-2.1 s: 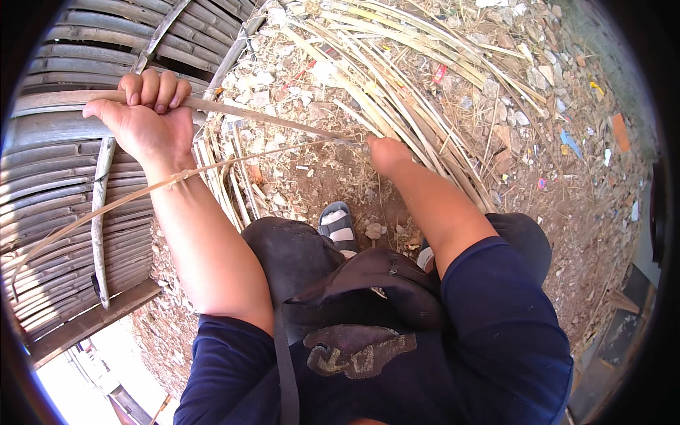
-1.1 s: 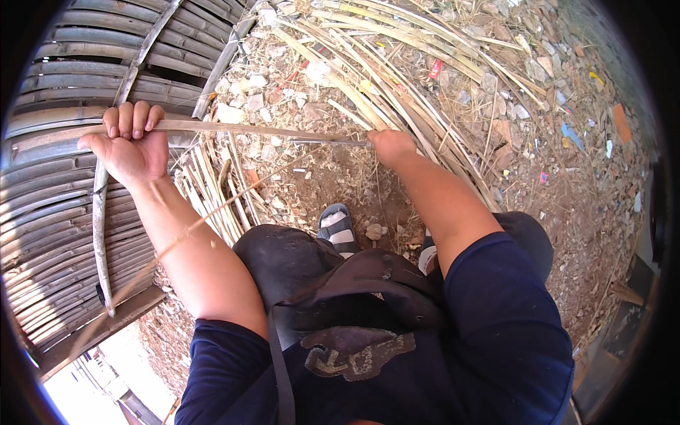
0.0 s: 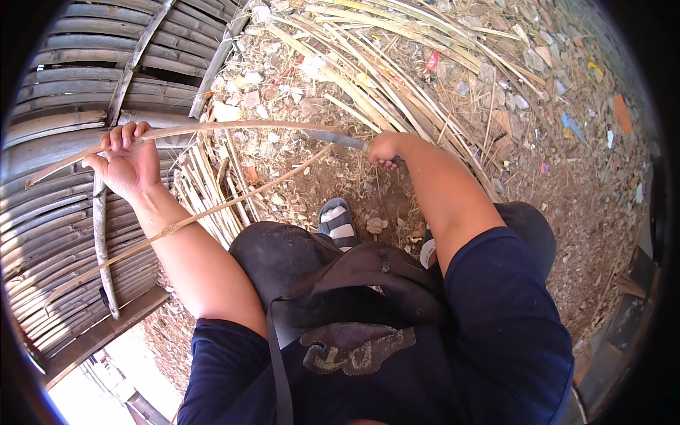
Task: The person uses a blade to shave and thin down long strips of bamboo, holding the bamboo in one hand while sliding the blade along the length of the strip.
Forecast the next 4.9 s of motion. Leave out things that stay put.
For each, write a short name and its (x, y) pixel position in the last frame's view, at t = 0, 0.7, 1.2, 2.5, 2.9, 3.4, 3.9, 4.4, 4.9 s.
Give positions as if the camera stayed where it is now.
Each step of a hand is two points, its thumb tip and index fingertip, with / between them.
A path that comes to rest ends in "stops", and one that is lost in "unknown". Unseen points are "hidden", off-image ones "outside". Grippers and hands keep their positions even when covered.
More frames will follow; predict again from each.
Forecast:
machete with wooden handle: (345, 140) (397, 63) (352, 79) (276, 84) (280, 70) outside outside (534, 34) (549, 39)
long flat pale bamboo strip: (197, 127) (147, 136) (118, 187) (138, 221) (125, 209) (115, 203) (160, 207) (185, 188) (134, 241)
thin bamboo sliver with curled tip: (186, 221) (131, 317) (141, 369) (137, 198) (99, 281) (59, 204) outside (597, 39) (580, 24)
left hand: (75, 172)/(103, 154) (52, 254)/(55, 256) (64, 294)/(67, 297) (66, 248)/(71, 237) (195, 205)/(166, 199) (202, 149)/(212, 123) (212, 164)/(221, 150) (200, 157)/(206, 148) (122, 238)/(128, 230)
right hand: (373, 166)/(379, 164) (459, 83)/(449, 68) (458, 102)/(438, 68) (410, 144)/(404, 104) (398, 153)/(393, 99) (382, 121)/(381, 94) (423, 44)/(431, 40) (469, 22)/(470, 21) (517, 41)/(515, 44)

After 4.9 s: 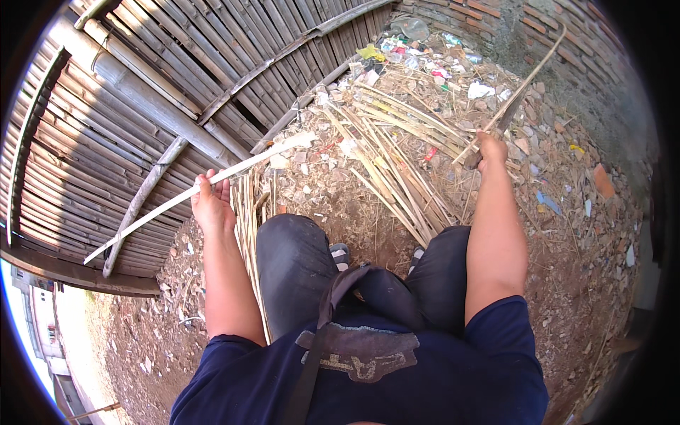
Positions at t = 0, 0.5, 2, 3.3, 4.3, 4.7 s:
machete with wooden handle: (504, 121) (401, 79) (432, 61) (318, 171) (344, 137) (340, 157)
long flat pale bamboo strip: (204, 185) (253, 163) (301, 196) (306, 194) (302, 196) (302, 200)
thin bamboo sliver with curled tip: (513, 98) hidden (358, 140) stops
left hand: (199, 177)/(203, 177) (261, 152)/(264, 151) (255, 287)/(260, 305) (264, 279)/(267, 293) (257, 283)/(257, 298) (254, 286)/(255, 301)
right hand: (479, 128)/(481, 131) (390, 135)/(398, 130) (424, 123)/(436, 118) (378, 164)/(378, 151) (387, 160)/(390, 149) (385, 176)/(390, 165)

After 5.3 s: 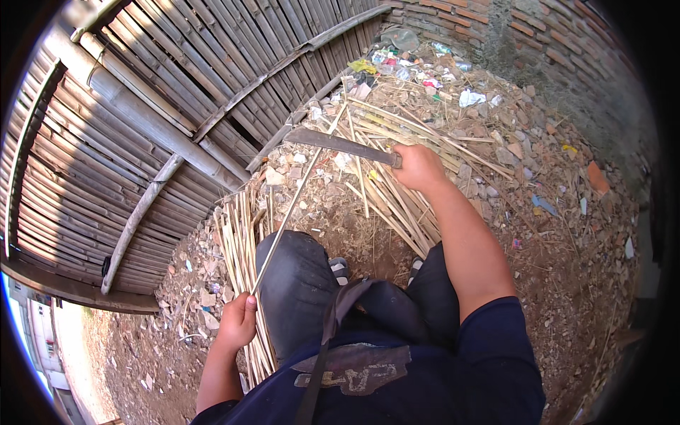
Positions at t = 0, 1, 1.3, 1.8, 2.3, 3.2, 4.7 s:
machete with wooden handle: (353, 148) (331, 177) (333, 156) (323, 178) (320, 177) (339, 161) (334, 153)
long flat pale bamboo strip: (291, 208) (306, 216) (313, 211) (312, 217) (305, 206) (315, 211) (313, 191)
left hand: (254, 296)/(252, 309) (258, 298)/(254, 309) (264, 296)/(259, 308) (259, 297)/(257, 307) (251, 293)/(249, 304) (262, 295)/(256, 306) (272, 275)/(272, 286)
right hand: (393, 174)/(394, 166) (384, 184)/(385, 172) (384, 181)/(385, 170) (376, 192)/(375, 180) (375, 191)/(375, 181) (390, 180)/(390, 175) (377, 187)/(376, 176)

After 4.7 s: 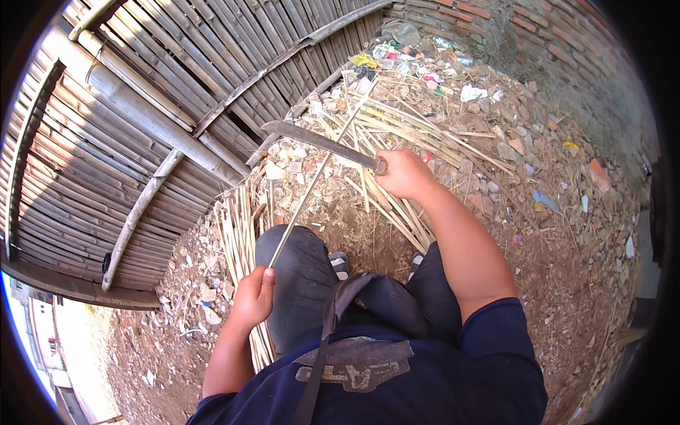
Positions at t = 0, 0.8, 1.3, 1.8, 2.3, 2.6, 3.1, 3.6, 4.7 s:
machete with wooden handle: (333, 147) (343, 129) (336, 138) (363, 127) (346, 142) (337, 151) (319, 172) (323, 173) (304, 208)
long flat pale bamboo strip: (311, 185) (324, 190) (324, 192) (328, 194) (311, 193) (302, 196) (323, 204) (316, 223) (306, 231)
left hand: (271, 270)/(271, 281) (277, 279)/(280, 296) (272, 278)/(279, 302) (265, 291)/(268, 312) (258, 289)/(260, 307) (261, 294)/(260, 303) (270, 297)/(267, 305) (277, 307)/(269, 315) (267, 314)/(265, 327)
right hand: (377, 180)/(375, 169) (385, 172)/(386, 161) (379, 177)/(382, 168) (404, 159)/(406, 148) (398, 167)/(399, 158) (389, 172)/(392, 163) (380, 175)/(381, 163) (380, 179)/(380, 168) (356, 209)/(352, 198)

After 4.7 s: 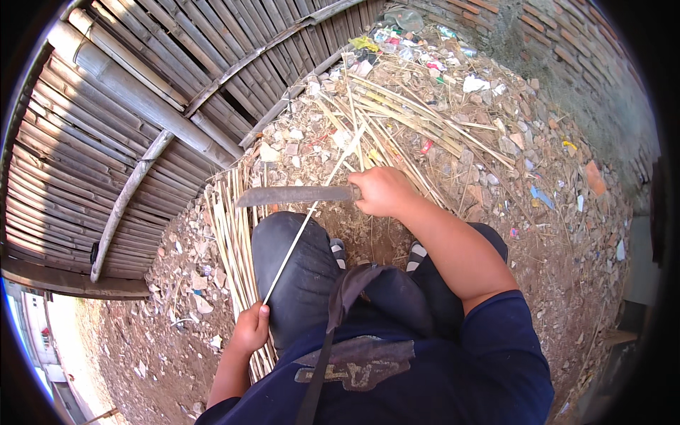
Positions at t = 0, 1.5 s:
machete with wooden handle: (308, 193) (317, 213)

